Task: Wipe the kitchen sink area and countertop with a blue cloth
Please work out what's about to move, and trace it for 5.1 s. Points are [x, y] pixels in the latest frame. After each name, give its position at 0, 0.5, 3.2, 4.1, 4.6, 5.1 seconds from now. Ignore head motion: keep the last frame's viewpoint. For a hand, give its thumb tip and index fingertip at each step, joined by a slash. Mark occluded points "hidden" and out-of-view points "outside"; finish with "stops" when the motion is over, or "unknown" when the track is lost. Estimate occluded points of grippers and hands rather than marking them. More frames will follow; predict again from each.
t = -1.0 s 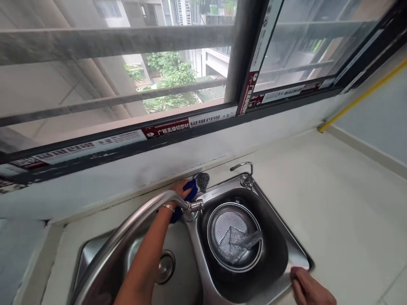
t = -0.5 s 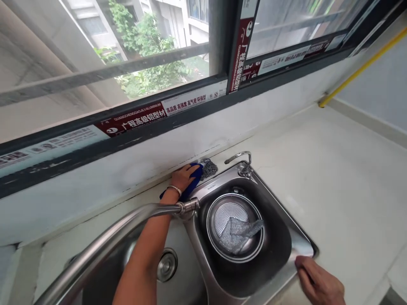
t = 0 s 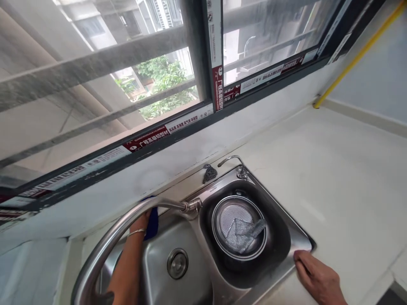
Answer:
blue cloth: [151, 219] [177, 197] [178, 199] [160, 198] [151, 203] [142, 208]
left hand: [149, 207]/[152, 204] [176, 196]/[178, 185] [182, 194]/[177, 186] [165, 196]/[171, 195] unknown

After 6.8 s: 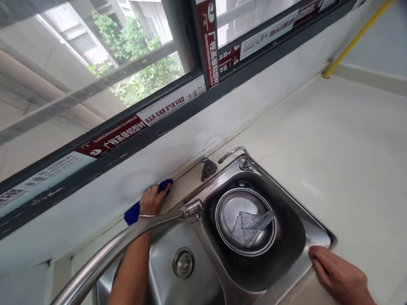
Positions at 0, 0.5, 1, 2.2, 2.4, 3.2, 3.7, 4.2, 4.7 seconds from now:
blue cloth: [145, 203] [175, 181] [174, 183] [199, 268] [209, 271] [278, 292] [292, 301] [348, 296] [350, 294]
left hand: [161, 190]/[167, 185] [196, 168]/[197, 168] [192, 167]/[196, 161] [188, 246]/[185, 234] unknown
right hand: [317, 255]/[311, 254] [319, 258]/[313, 256] [320, 257]/[314, 256] [304, 243]/[300, 246] [304, 244]/[298, 245] [325, 293]/[306, 275] outside/[338, 269] outside outside/[392, 274]

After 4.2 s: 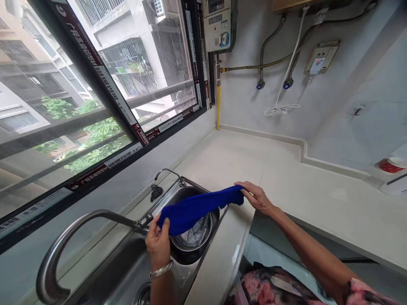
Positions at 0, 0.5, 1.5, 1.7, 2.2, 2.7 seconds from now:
blue cloth: [198, 208] [238, 232] [238, 230] [236, 217] [251, 155] [255, 180]
left hand: [168, 219]/[162, 215] [216, 258]/[214, 245] [222, 218]/[216, 207] [215, 205]/[209, 196] [227, 153]/[219, 149] [233, 181]/[226, 182]
right hand: [241, 190]/[233, 185] [264, 223]/[259, 215] [264, 207]/[259, 200] [262, 202]/[255, 187] [280, 150]/[274, 149] [273, 172]/[265, 170]

